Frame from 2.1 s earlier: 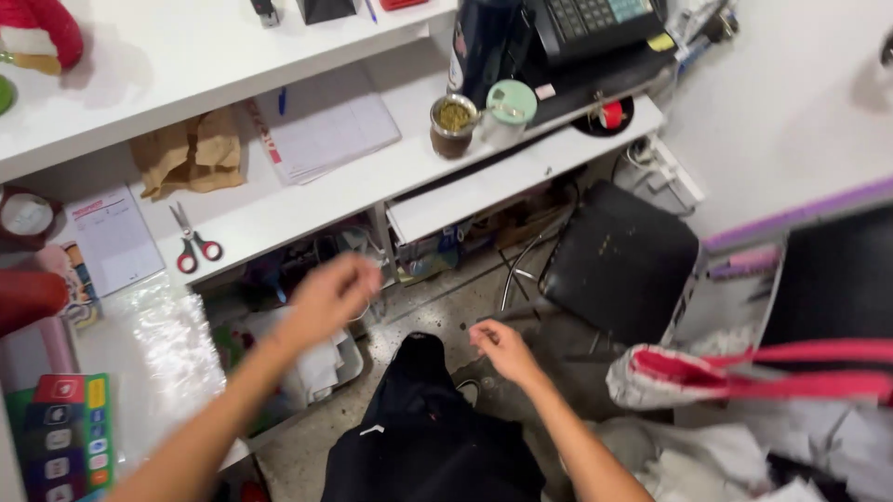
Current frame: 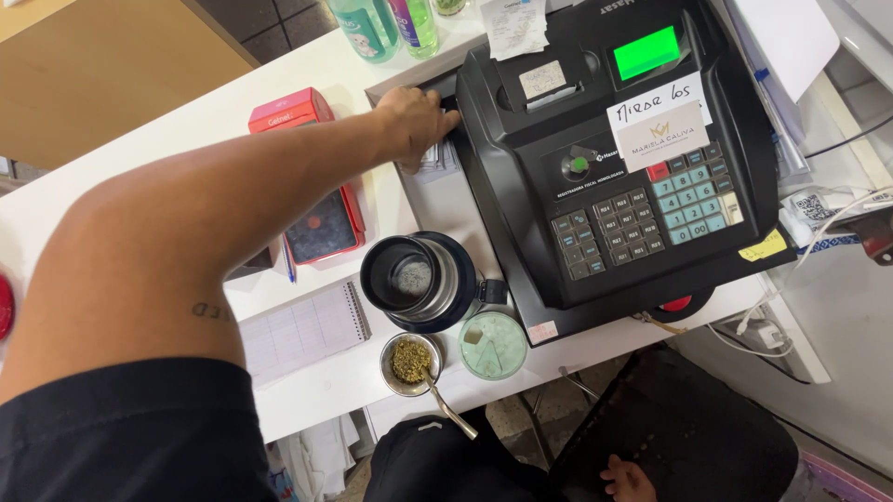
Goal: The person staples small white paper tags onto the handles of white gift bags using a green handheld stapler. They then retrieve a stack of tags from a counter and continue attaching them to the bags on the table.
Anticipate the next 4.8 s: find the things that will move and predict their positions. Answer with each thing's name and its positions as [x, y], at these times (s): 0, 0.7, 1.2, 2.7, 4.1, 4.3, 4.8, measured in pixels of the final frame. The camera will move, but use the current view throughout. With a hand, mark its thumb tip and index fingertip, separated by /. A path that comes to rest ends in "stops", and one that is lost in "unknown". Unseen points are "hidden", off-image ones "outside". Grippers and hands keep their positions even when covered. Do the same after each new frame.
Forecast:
stack of small white paper tags: [434, 148] [439, 124] [446, 101] outside [601, 472] outside outside
left hand: [413, 170]/[455, 117] [426, 156]/[459, 118] [441, 134]/[456, 83] outside unknown

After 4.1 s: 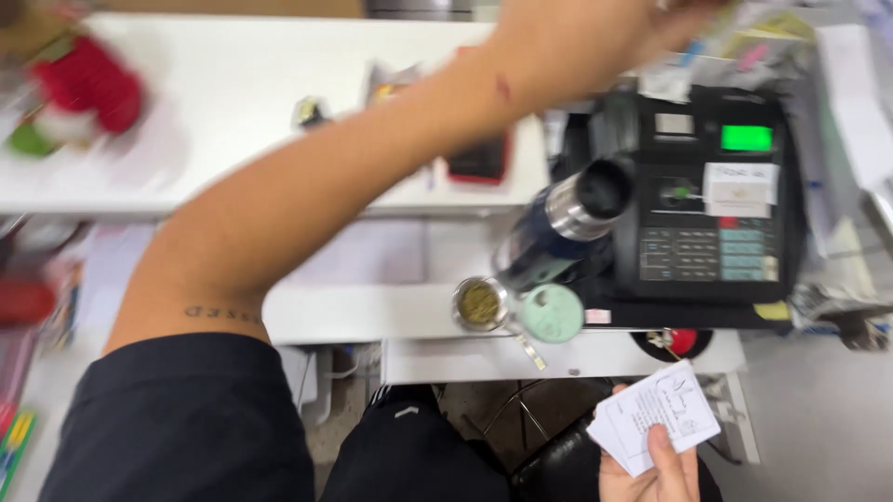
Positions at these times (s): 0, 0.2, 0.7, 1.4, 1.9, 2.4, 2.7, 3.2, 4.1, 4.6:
stack of small white paper tags: [653, 416] [600, 430] outside outside outside outside outside outside outside outside
right hand: [659, 431]/[671, 382] [609, 431]/[604, 369] outside/[316, 501] outside outside outside outside outside outside outside

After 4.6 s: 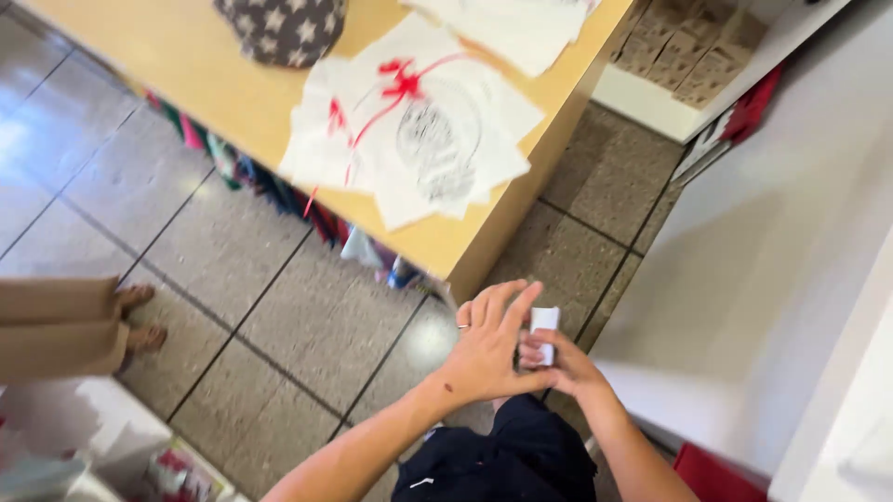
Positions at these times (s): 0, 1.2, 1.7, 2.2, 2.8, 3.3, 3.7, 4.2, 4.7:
stack of small white paper tags: [543, 336] hidden outside outside outside outside outside stops
left hand: [556, 378]/[537, 290] outside outside outside outside outside outside [440, 77]/[447, 83] [421, 65]/[422, 85]

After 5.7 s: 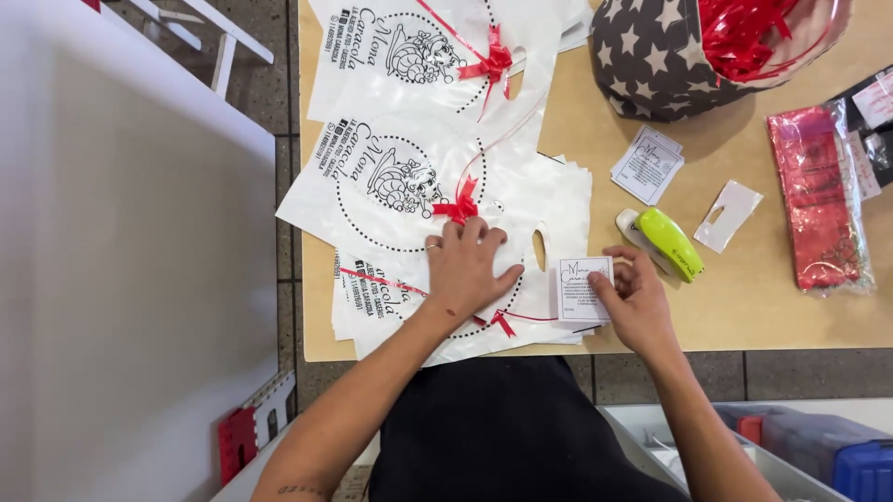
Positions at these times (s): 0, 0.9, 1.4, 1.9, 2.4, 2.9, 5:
single white paper tag: [585, 289] [560, 230] [545, 257] [542, 220] [529, 230] [521, 260] hidden
white gift bag with red bow: [416, 185] [434, 181] [439, 187] [438, 183] [439, 176] [437, 174] hidden
left hand: [515, 267]/[499, 239] [510, 222]/[503, 212] [504, 224]/[501, 216] [489, 223]/[487, 222] [492, 213]/[492, 212] [491, 220]/[493, 224] unknown
right hand: [595, 276]/[608, 253] [584, 221]/[577, 208] [533, 229]/[538, 231] [569, 222]/[571, 200] [519, 290]/[542, 238] [518, 291]/[510, 287] unknown

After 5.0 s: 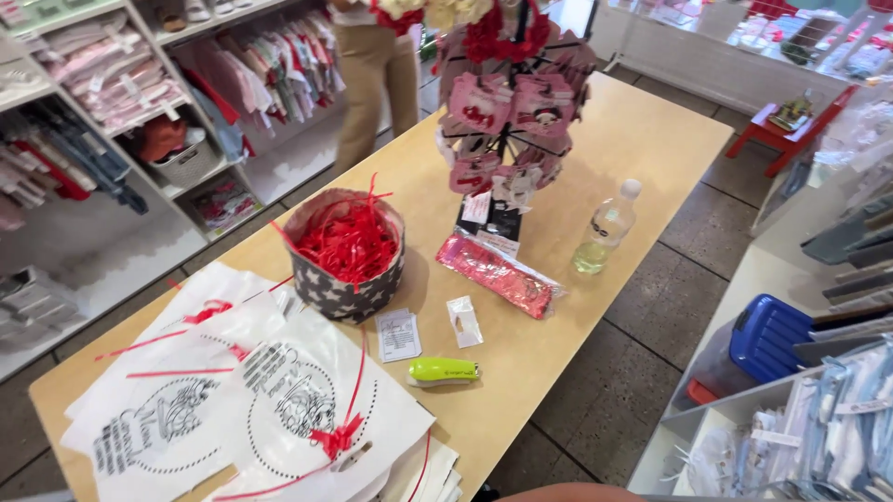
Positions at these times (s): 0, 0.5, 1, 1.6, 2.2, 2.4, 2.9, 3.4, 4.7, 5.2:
single white paper tag: hidden hidden hidden hidden [323, 488] [325, 496] [339, 496] [338, 477] [322, 496] [314, 492]
white gift bag with red bow: hidden hidden [315, 402] [315, 404] [303, 406] [299, 410] [290, 406] [296, 399] [290, 394] [284, 396]
green handheld stapler: [442, 371] [442, 371] [442, 371] [442, 371] [442, 371] [442, 371] [442, 371] [442, 371] [419, 483] [355, 501]

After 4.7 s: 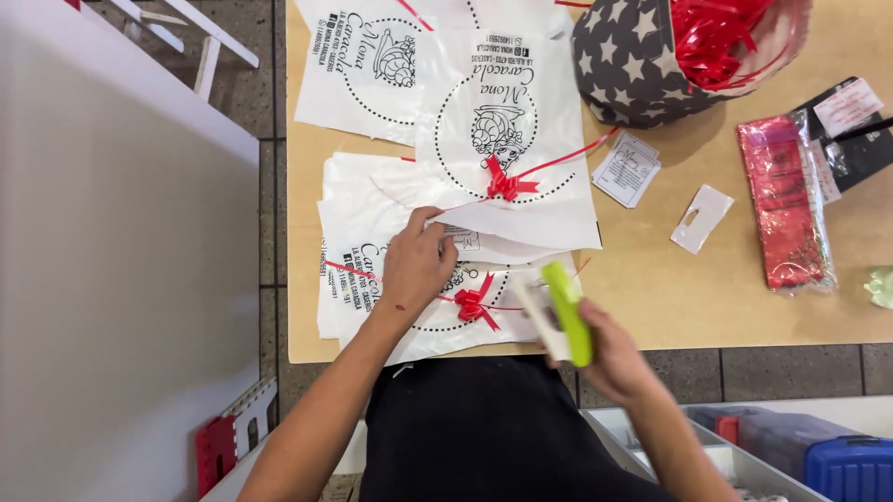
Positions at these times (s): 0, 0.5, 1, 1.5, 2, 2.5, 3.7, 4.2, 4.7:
green handheld stapler: [557, 314] [502, 278] [487, 265] [491, 259] [524, 249] [494, 270] [479, 280] [476, 278] [470, 280]
left hand: [446, 243]/[444, 234] [454, 236]/[446, 231] [449, 249]/[420, 248] [443, 236]/[423, 201] [443, 241]/[444, 215] [448, 246]/[444, 220] [449, 247]/[439, 217] [469, 233]/[425, 220] [474, 242]/[430, 210]
right hand: [574, 297]/[550, 304] [514, 257]/[503, 275] [494, 241]/[487, 255] [496, 239]/[492, 249] [525, 231]/[523, 238] [502, 249]/[501, 248] [481, 261]/[491, 262] [473, 267]/[485, 270] [467, 270]/[480, 276]

